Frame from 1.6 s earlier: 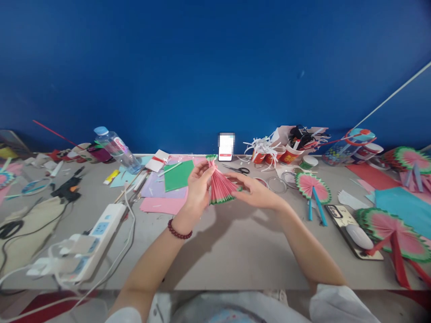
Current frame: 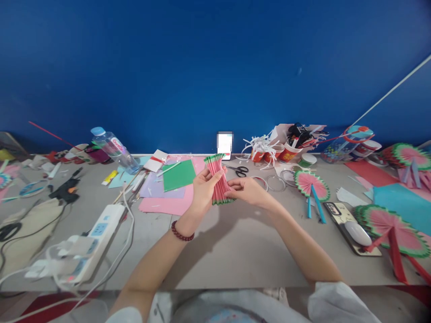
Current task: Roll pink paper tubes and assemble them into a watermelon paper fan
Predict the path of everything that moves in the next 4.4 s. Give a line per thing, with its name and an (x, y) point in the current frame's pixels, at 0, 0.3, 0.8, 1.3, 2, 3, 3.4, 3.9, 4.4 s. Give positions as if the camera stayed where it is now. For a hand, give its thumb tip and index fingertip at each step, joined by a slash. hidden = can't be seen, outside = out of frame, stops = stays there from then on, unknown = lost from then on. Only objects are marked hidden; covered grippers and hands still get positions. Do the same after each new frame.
pleated pink paper with green edges: (218, 180) (218, 180) (232, 189) (230, 200) (228, 204) (233, 176) (232, 175) (229, 178) (227, 175)
left hand: (223, 171)/(220, 165) (223, 171)/(220, 166) (238, 185)/(239, 178) (241, 199)/(243, 194) (242, 203)/(244, 195) (225, 185)/(226, 174) (223, 182)/(224, 165) (223, 180)/(224, 178) (216, 176)/(220, 171)
right hand: (225, 195)/(222, 191) (224, 196)/(222, 194) (244, 177)/(238, 164) (245, 188)/(236, 169) (247, 188)/(239, 189) (253, 174)/(253, 170) (248, 178)/(248, 175) (247, 182)/(245, 178) (246, 176)/(241, 174)

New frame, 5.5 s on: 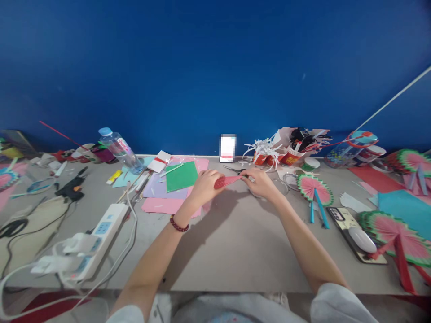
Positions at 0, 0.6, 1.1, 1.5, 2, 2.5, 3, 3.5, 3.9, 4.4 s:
left hand: (228, 187)/(225, 179) (224, 181)/(222, 187) (230, 188)/(228, 186) (228, 183)/(227, 188) (228, 186)/(227, 191) (233, 184)/(226, 180) (228, 181)/(222, 179) (226, 180)/(223, 175) (233, 182)/(227, 174) (234, 183)/(227, 175)
right hand: (243, 178)/(239, 177) (233, 195)/(229, 172) (233, 182)/(231, 185) (230, 185)/(228, 184) (230, 187)/(226, 174) (233, 179)/(231, 178) (240, 173)/(239, 171) (242, 172)/(242, 174) (234, 180)/(232, 176) (233, 181)/(231, 177)

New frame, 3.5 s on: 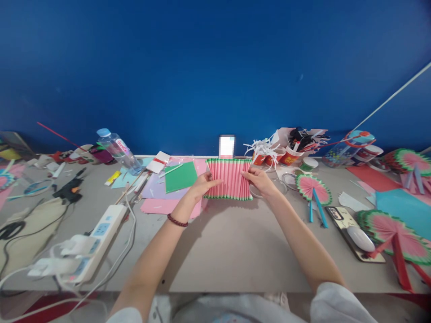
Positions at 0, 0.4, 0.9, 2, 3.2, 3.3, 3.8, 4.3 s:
pleated pink paper with green edges: (229, 179) (226, 182) (228, 184) (224, 177) (227, 186) (227, 187) (227, 187) (229, 182)
left hand: (225, 180)/(222, 175) (232, 182)/(226, 174) (233, 183)/(226, 176) (211, 174)/(208, 176) (221, 176)/(224, 172) (223, 176)/(227, 172) (228, 177)/(232, 179) (225, 179)/(228, 174)
right hand: (241, 172)/(241, 174) (233, 180)/(231, 176) (232, 181)/(230, 177) (243, 173)/(245, 173) (239, 186)/(232, 178) (237, 186)/(230, 179) (229, 188)/(228, 184) (235, 185)/(234, 180)

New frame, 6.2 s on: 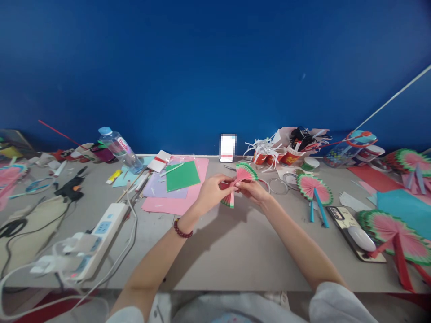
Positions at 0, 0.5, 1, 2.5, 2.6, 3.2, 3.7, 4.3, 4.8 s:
pleated pink paper with green edges: (236, 183) (236, 180) (230, 172) (241, 191) (240, 189) (222, 174) stops
left hand: (235, 186)/(235, 183) (233, 184)/(234, 184) (220, 176)/(225, 179) (237, 192)/(238, 193) (234, 190)/(236, 191) (225, 173)/(226, 176) (224, 173)/(216, 180) (226, 175)/(217, 181) (225, 176)/(217, 168)
right hand: (235, 184)/(236, 186) (236, 181)/(237, 183) (234, 179)/(232, 181) (237, 177)/(237, 178) (239, 174)/(239, 175) (243, 172)/(238, 171) (233, 187)/(228, 187) (239, 175)/(239, 178) (233, 192)/(217, 191)

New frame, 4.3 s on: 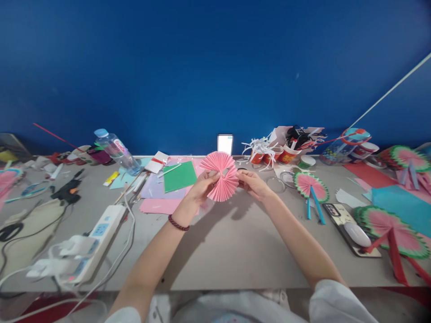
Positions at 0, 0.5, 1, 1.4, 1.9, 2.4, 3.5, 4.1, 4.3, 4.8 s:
pleated pink paper with green edges: (220, 175) (219, 172) (225, 184) (219, 182) (220, 178) (223, 193) stops
white card wound with red thread: (157, 161) (157, 161) (157, 161) (157, 161) (157, 161) (157, 161) (158, 160) (159, 152) (200, 158) (166, 165)
left hand: (222, 175)/(214, 181) (222, 175)/(214, 168) (227, 187)/(227, 173) (221, 180)/(221, 169) (216, 180)/(222, 173) (220, 190)/(230, 186) (158, 167)/(153, 160) (159, 161)/(159, 153) (192, 164)/(189, 157) (164, 170)/(161, 168)
right hand: (235, 174)/(236, 178) (230, 191)/(214, 191) (229, 192)/(222, 196) (228, 197)/(221, 191) (243, 176)/(238, 174) (247, 173)/(243, 173) (246, 176)/(242, 178) (242, 179)/(238, 181) (237, 181)/(233, 183) (236, 185)/(231, 187)

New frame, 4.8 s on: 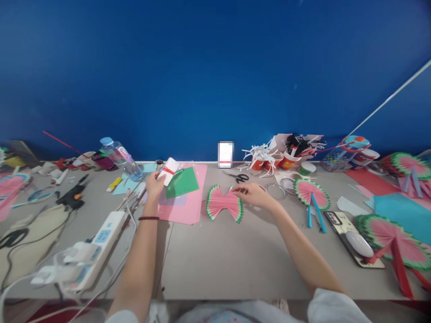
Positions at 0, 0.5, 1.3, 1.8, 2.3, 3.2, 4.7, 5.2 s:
white card wound with red thread: (168, 171) (178, 165) (223, 181) (222, 173) (224, 176) (229, 185) (223, 178) (212, 174)
left hand: (166, 176)/(163, 174) (173, 169)/(171, 168) (217, 183)/(217, 180) (212, 180)/(213, 177) (217, 187)/(220, 187) (225, 195)/(228, 196) (215, 179)/(216, 177) (206, 175)/(204, 174)
right hand: (236, 192)/(231, 194) (233, 194)/(228, 196) (230, 185)/(231, 190) (235, 182)/(233, 183) (239, 181)/(237, 175) (241, 181)/(239, 183) (236, 180)/(236, 188) (256, 170)/(257, 179)

